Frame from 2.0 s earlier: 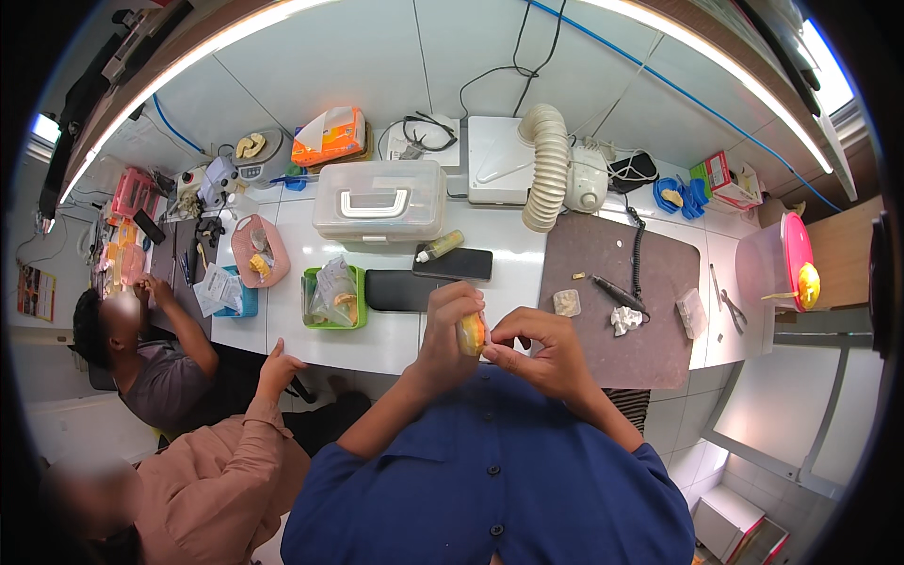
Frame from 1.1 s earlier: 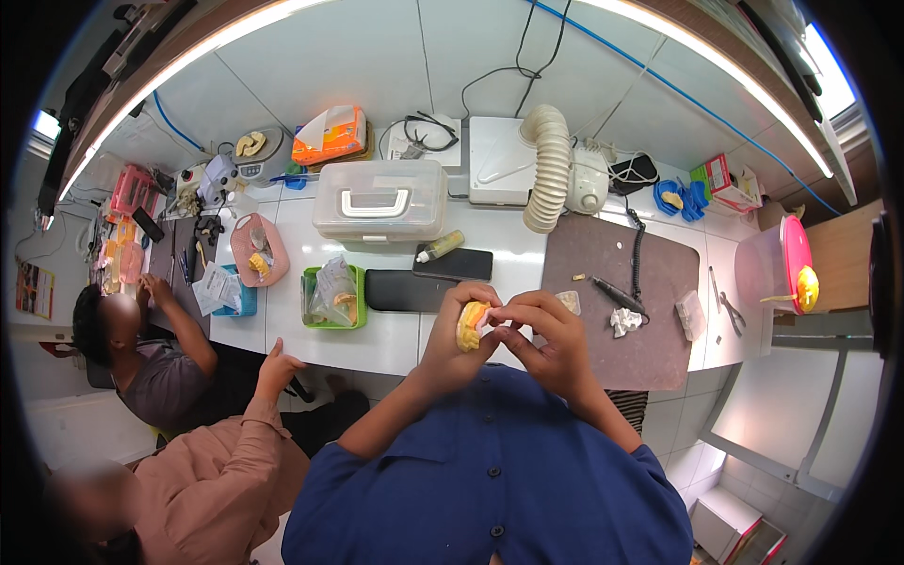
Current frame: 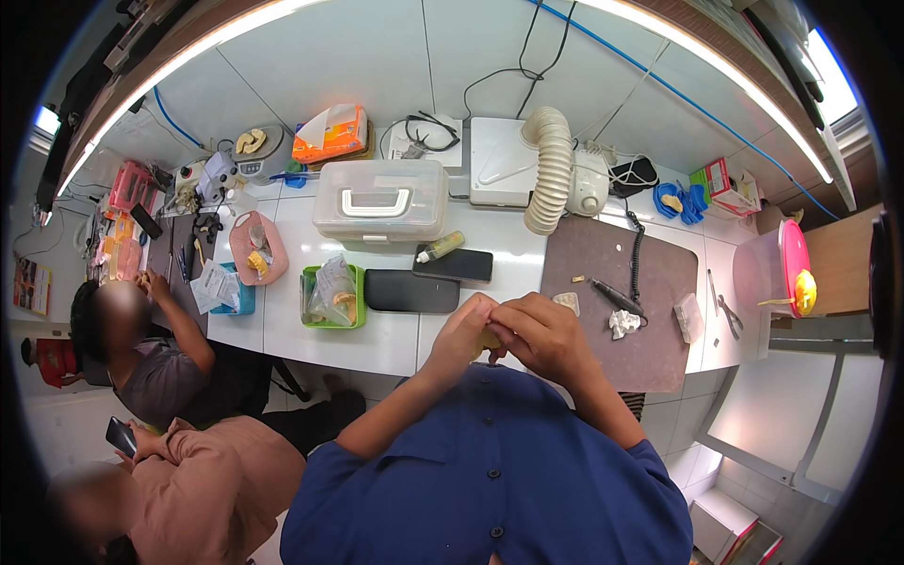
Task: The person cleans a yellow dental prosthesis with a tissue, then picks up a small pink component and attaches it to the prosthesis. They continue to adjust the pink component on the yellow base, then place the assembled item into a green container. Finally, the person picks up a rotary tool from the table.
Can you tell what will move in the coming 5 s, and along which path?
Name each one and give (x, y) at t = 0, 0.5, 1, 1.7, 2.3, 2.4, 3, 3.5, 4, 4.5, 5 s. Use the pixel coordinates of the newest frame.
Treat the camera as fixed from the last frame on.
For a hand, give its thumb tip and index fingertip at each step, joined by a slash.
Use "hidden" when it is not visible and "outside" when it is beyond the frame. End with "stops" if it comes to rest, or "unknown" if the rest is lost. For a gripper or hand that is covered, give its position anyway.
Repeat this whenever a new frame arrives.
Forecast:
yellow dental model: (490, 339) (490, 337) (467, 324) (478, 326) (447, 329) (442, 334) (395, 356) (327, 367) (303, 355) (297, 340) (296, 340)
small curved pink strip: hidden hidden (489, 314) (482, 310) (536, 275) (530, 273) (432, 263) (297, 247) (325, 249) (308, 255) (308, 255)
left hand: (480, 304)/(502, 321) (476, 297)/(501, 314) (481, 312)/(486, 304) (456, 296)/(486, 303) (431, 300)/(450, 311) (425, 305)/(444, 316) (375, 329)/(394, 336) (304, 350)/(324, 354) (281, 344)/(300, 344) (282, 330)/(294, 332) (284, 331)/(294, 332)
right hand: (498, 329)/(496, 313) (498, 324)/(498, 309) (500, 328)/(502, 314) (496, 318)/(498, 308) (538, 278)/(544, 277) (535, 276)/(541, 274) (447, 259)/(451, 255) (313, 241)/(316, 233) (333, 245)/(336, 235) (239, 233)/(239, 225) (214, 229)/(216, 223)

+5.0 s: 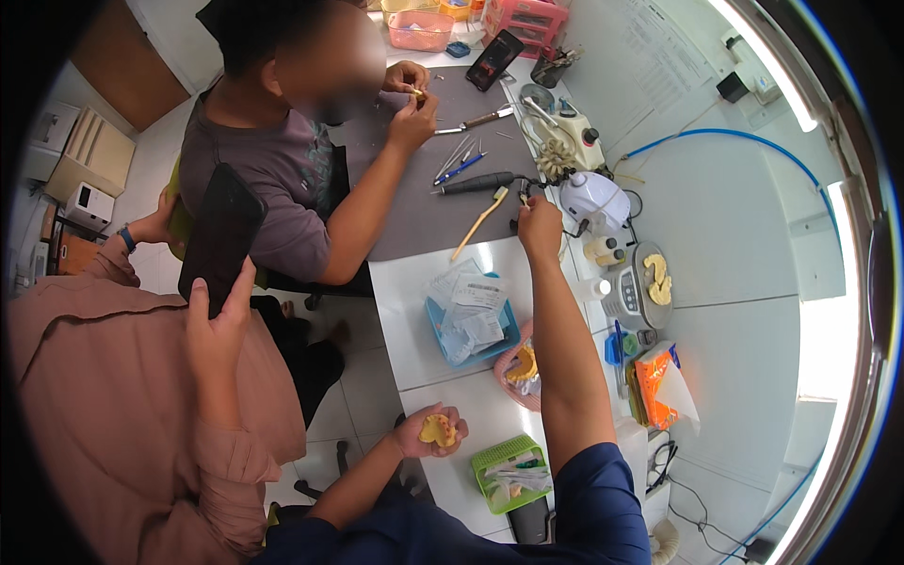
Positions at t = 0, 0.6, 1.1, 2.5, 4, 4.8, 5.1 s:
yellow dental model: (438, 431) (439, 427) (442, 420) (444, 465) (480, 553) (480, 546) (481, 544)
row of white artificial teeth: (525, 205) (535, 200) (547, 326) outside (492, 554) (483, 550) (480, 548)
left hand: (438, 401)/(448, 426) (439, 399)/(451, 424) (442, 390)/(453, 414) (447, 433)/(457, 459) (482, 544)/(497, 541) (493, 562)/(507, 531) (493, 564)/(524, 514)
right hand: (525, 210)/(532, 206) (537, 206)/(538, 202) (548, 334)/(553, 321) outside/(445, 560) (490, 561)/(502, 558) (486, 548)/(502, 545) (483, 551)/(503, 541)

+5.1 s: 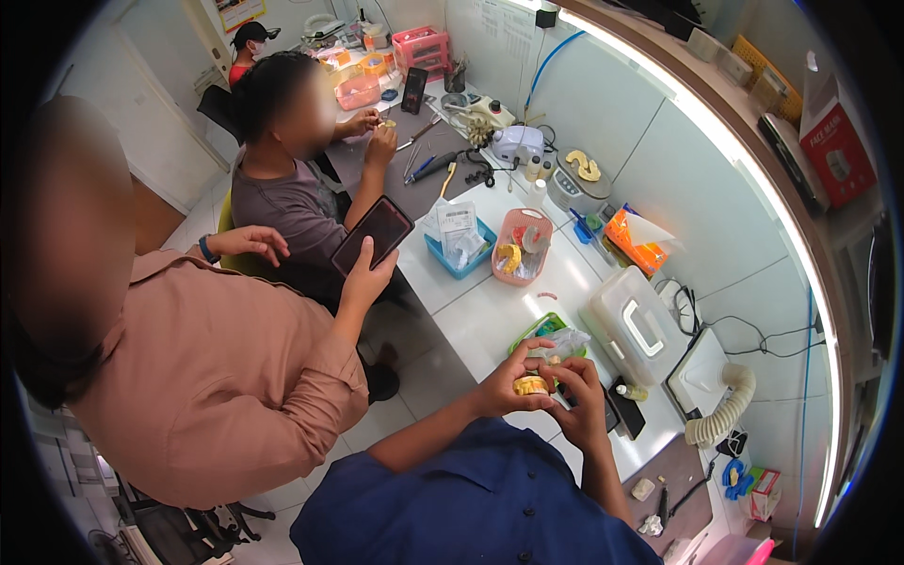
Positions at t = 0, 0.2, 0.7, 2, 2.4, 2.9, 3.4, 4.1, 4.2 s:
yellow dental model: (530, 386) (535, 382) (553, 373) (573, 374) (577, 376) (577, 381) (573, 390) (586, 395) (586, 393)
row of white artificial teeth: (531, 393) (537, 387) hidden hidden hidden hidden (584, 377) hidden hidden
left hand: (548, 401)/(552, 346) (554, 399)/(555, 344) (565, 381)/(563, 365) (579, 378)/(577, 367) (583, 379)/(583, 367) (583, 379)/(587, 376) (573, 370)/(590, 373) (582, 395)/(596, 376) (583, 397)/(596, 374)
right hand: (538, 400)/(547, 376) (545, 396)/(548, 373) (562, 388)/(568, 368) (582, 384)/(581, 364) (586, 386)/(585, 372) (589, 387)/(585, 377) (590, 389)/(597, 381) (596, 395)/(606, 380) (597, 395)/(606, 380)

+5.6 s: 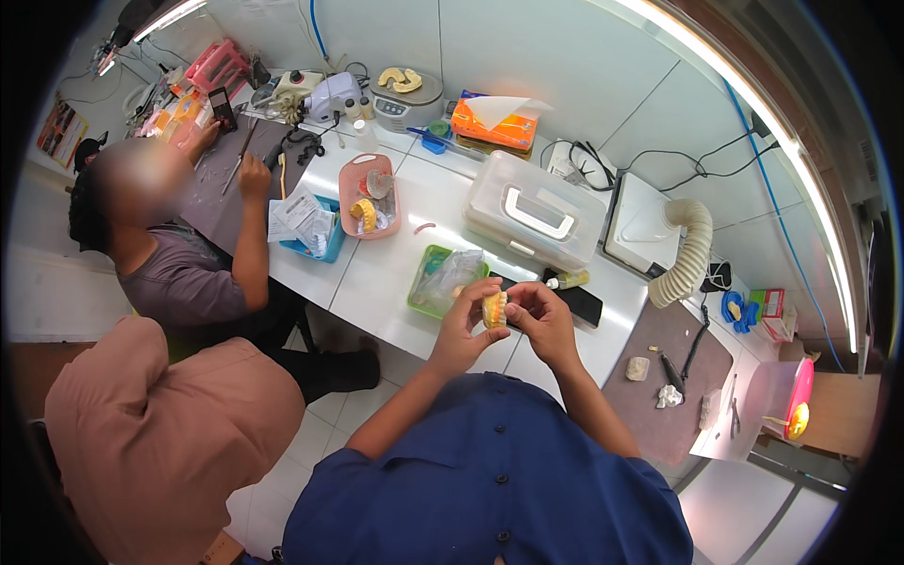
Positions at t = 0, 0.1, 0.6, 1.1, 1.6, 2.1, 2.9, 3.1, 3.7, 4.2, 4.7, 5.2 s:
yellow dental model: (493, 311) (494, 311) (503, 332) (502, 333) (496, 330) (495, 329) (490, 333) stops
row of white artificial teeth: (503, 307) (504, 306) (509, 324) (510, 326) hidden hidden (490, 344) (490, 349) (494, 345) (495, 320) stops
left hand: (507, 336)/(497, 289) (507, 335)/(497, 289) (501, 327)/(516, 307) (499, 331)/(518, 309) (499, 327)/(516, 310) (493, 321)/(514, 309) (498, 349)/(506, 296) (493, 353)/(507, 294) (494, 354)/(510, 301) (482, 317)/(503, 296) stops
right hand: (505, 307)/(508, 295) (506, 307)/(508, 294) (517, 324)/(514, 309) (516, 328)/(515, 312) (510, 333)/(511, 317) (511, 332)/(515, 317) (507, 346)/(512, 321) (508, 348)/(509, 323) (509, 347)/(510, 321) (509, 337)/(509, 317) stops

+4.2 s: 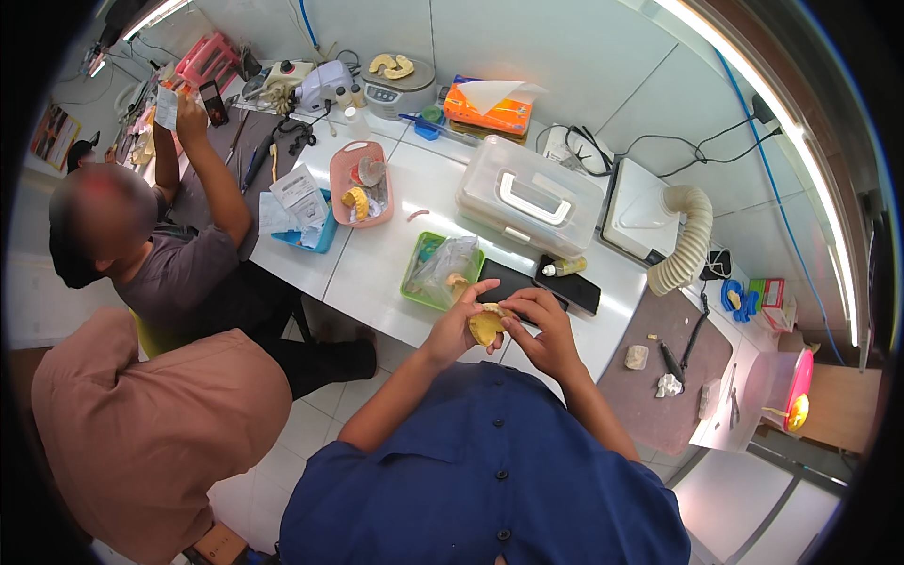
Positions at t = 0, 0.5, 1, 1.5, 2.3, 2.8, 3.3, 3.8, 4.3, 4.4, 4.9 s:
yellow dental model: (486, 326) (486, 328) (485, 326) (481, 335) (443, 326) (423, 339) (425, 325) (469, 328) (494, 336) (494, 333) (525, 330)
small curved pink strip: (417, 213) (417, 213) (417, 213) (417, 213) (417, 213) (420, 222) (433, 235) (468, 320) hidden hidden hidden
left hand: (477, 305)/(499, 283) (481, 304)/(503, 290) (481, 309)/(500, 289) (479, 317)/(493, 300) (441, 310)/(451, 301) (413, 321)/(428, 315) (407, 308)/(432, 302) (455, 310)/(477, 304) (493, 325)/(492, 301) (496, 325)/(489, 296) (530, 318)/(523, 303)
right hand: (505, 325)/(505, 305) (503, 321)/(506, 308) (502, 320)/(503, 307) (500, 316)/(498, 306) (428, 220)/(425, 209) (425, 218)/(431, 213) (435, 236)/(444, 232) (479, 335)/(479, 327) (496, 338)/(499, 312) (499, 338)/(502, 315) (529, 331)/(535, 311)

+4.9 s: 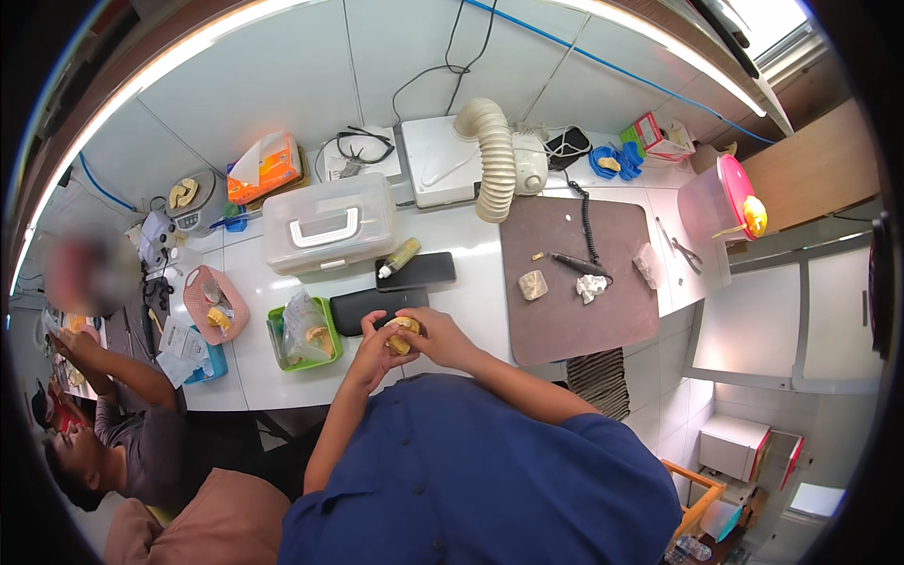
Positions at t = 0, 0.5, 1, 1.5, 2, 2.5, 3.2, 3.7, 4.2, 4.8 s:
yellow dental model: (401, 335) (409, 323) (382, 302) (389, 300) (398, 299) (404, 297) (403, 295) (401, 293) (376, 298) (366, 302)
clear plastic bag with paper slip: (304, 326) (304, 326) (304, 326) (304, 326) (304, 326) (307, 318) (329, 323) (328, 323) (328, 323) (321, 319)
left hand: (395, 324)/(388, 313) outside unknown
right hand: (404, 334)/(400, 313) (410, 318)/(404, 309) (381, 298)/(377, 285) (386, 298)/(384, 282) (395, 296)/(395, 279) (403, 295)/(402, 278) (401, 294)/(401, 278) (399, 293)/(400, 275) (379, 301)/(372, 280) (367, 304)/(360, 283)

